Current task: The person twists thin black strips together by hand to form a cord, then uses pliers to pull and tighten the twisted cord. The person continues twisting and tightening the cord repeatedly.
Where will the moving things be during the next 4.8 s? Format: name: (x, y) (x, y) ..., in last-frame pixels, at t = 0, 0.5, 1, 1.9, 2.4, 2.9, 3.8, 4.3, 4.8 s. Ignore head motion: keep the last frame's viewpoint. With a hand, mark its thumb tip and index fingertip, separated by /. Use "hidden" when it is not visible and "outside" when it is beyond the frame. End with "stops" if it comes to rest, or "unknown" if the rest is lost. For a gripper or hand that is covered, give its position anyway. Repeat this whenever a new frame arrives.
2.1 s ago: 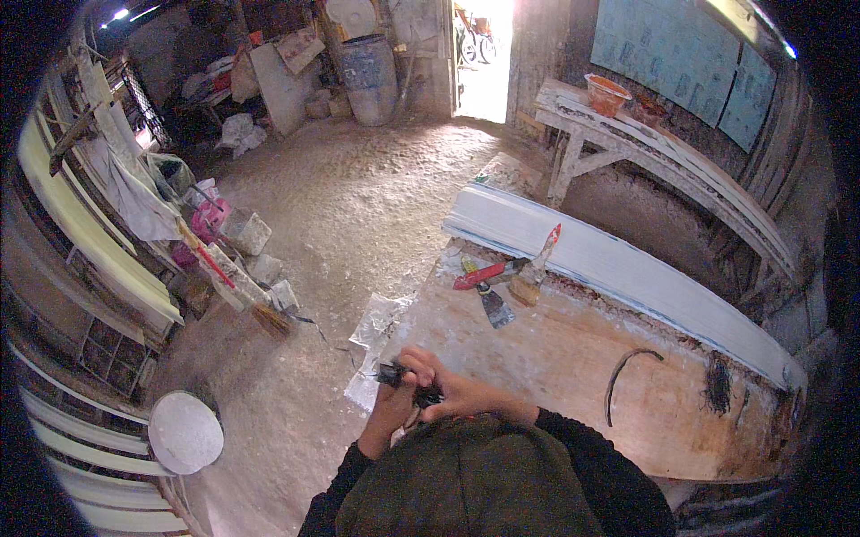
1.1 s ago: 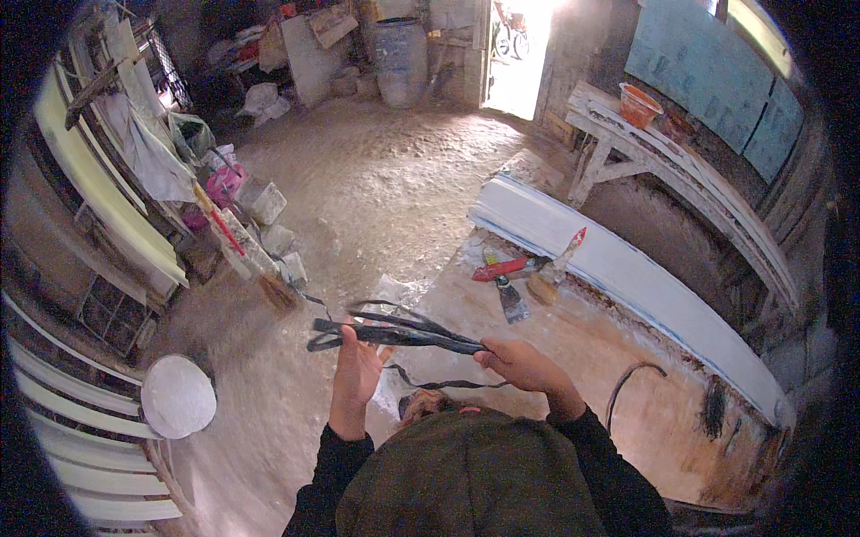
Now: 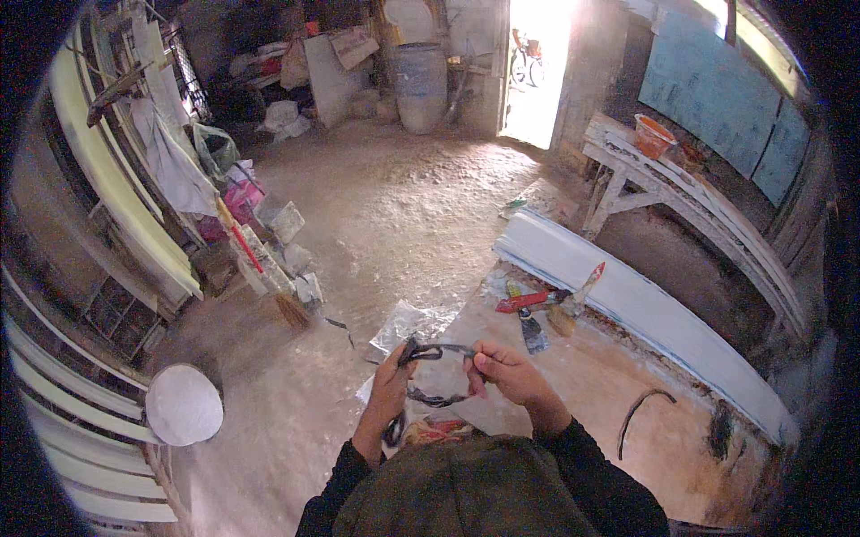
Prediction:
long black rubber strip: (414, 357) (437, 371) (432, 384) (416, 394) (385, 386) (361, 384) (381, 400) (411, 406) (407, 389)
left hand: (414, 359)/(423, 346) (436, 367)/(444, 371) (438, 386)/(445, 382) (400, 374)/(415, 385) (333, 356)/(356, 364) (298, 353)/(318, 359) (381, 423)/(341, 408) (407, 413)/(399, 383) (419, 397)/(415, 394)
right hand: (477, 359)/(461, 368) (464, 364)/(456, 358) (447, 382)/(444, 373) (437, 406)/(431, 351) (418, 422)/(405, 410) (412, 419)/(411, 413) (426, 414)/(437, 405) (426, 411)/(441, 407) (427, 392)/(423, 390)

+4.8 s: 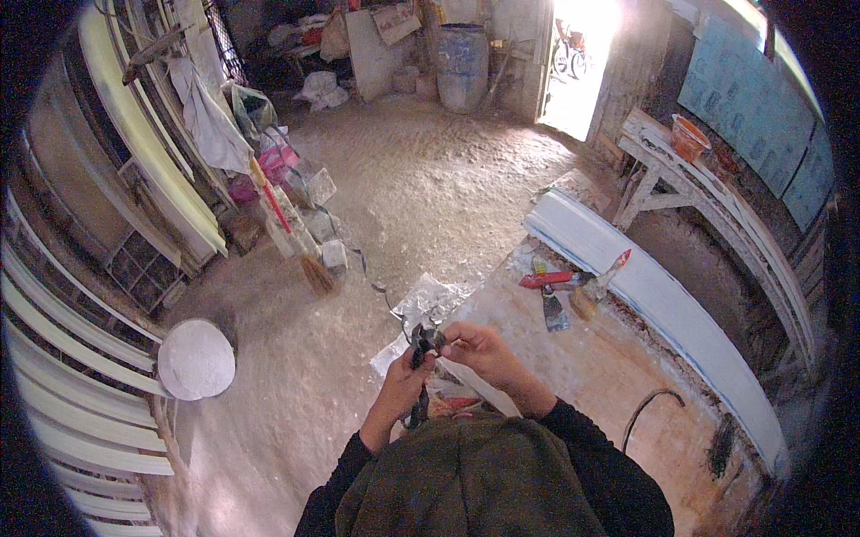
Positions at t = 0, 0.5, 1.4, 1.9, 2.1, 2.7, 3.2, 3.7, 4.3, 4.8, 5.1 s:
long black rubber strip: (425, 346) (430, 359) (350, 356) (379, 338) (400, 344) (394, 341) (400, 345) (409, 347) (429, 352) (418, 359) (407, 370)
left hand: (435, 357)/(431, 355) (432, 370)/(430, 353) (286, 322)/(306, 334) (363, 366)/(388, 360) (425, 389)/(406, 347) (399, 345)/(403, 323) (415, 346)/(415, 334) (430, 359)/(425, 354) (435, 364)/(433, 350) (432, 352)/(420, 341) (430, 358)/(421, 357)
right hand: (444, 350)/(440, 349) (443, 361)/(441, 346) (406, 385)/(410, 372) (435, 355)/(439, 352) (442, 359)/(448, 357) (434, 325)/(434, 336) (418, 339)/(418, 339) (427, 341)/(426, 338) (437, 336)/(432, 335) (428, 399)/(407, 318) (397, 374)/(387, 328)

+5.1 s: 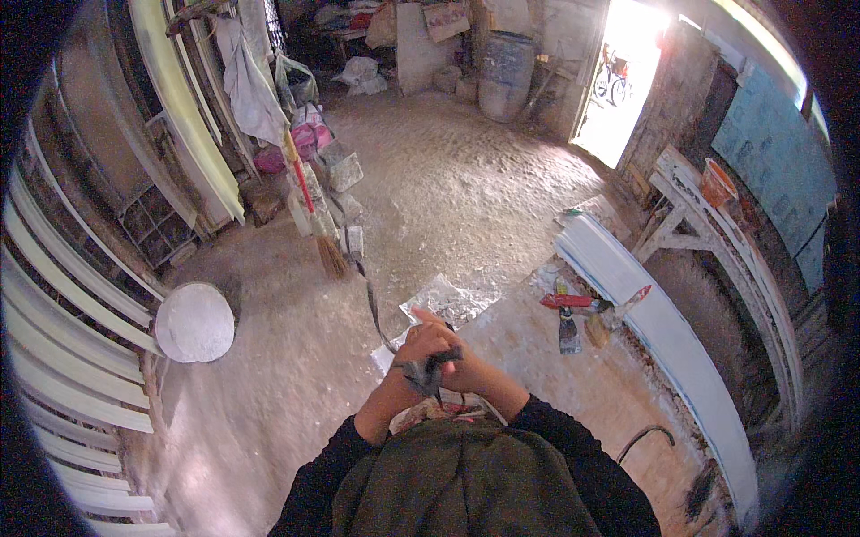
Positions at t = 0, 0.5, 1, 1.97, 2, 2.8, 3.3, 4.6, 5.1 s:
long black rubber strip: (429, 372) (362, 314) (388, 315) (415, 329) (417, 329) (430, 329) (404, 354) (351, 238) (377, 262)
left hand: (458, 365)/(448, 361) (307, 272)/(332, 295) (330, 317)/(342, 309) (418, 337)/(420, 325) (420, 338)/(422, 327) (437, 346)/(434, 339) (431, 349)/(422, 349) (315, 201)/(329, 211) (401, 290)/(370, 239)
right hand: (415, 374)/(413, 327) (413, 355)/(418, 341) (436, 339)/(439, 331) (463, 334)/(458, 337) (463, 335)/(457, 336) (449, 331)/(453, 323) (408, 376)/(397, 318) (382, 278)/(393, 281) (389, 274)/(405, 274)

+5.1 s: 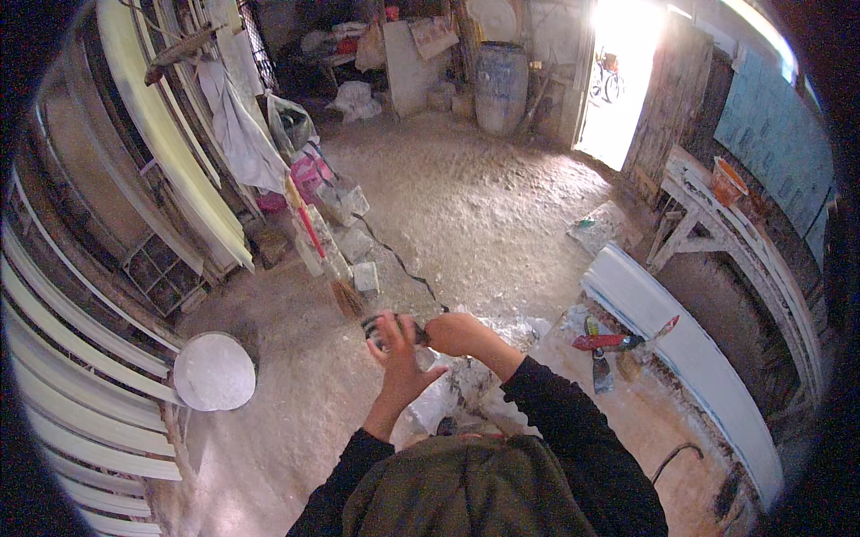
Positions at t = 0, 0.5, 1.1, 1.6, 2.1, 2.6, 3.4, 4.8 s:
long black rubber strip: (407, 332) (413, 330) (408, 329) (405, 326) (372, 296) (346, 271) (377, 300) (370, 267)
left hand: (436, 357)/(399, 314) (415, 328)/(425, 313) (427, 333)/(422, 305) (410, 324)/(414, 312) (346, 264)/(359, 282) (294, 229)/(309, 245) (398, 300)/(367, 260) (374, 258)/(374, 251)
right hand: (422, 344)/(438, 340) (438, 308)/(436, 326) (417, 323)/(415, 317) (413, 335)/(416, 294) (378, 323)/(379, 293) (375, 311)/(371, 298) (381, 293)/(384, 291) (421, 235)/(420, 230)

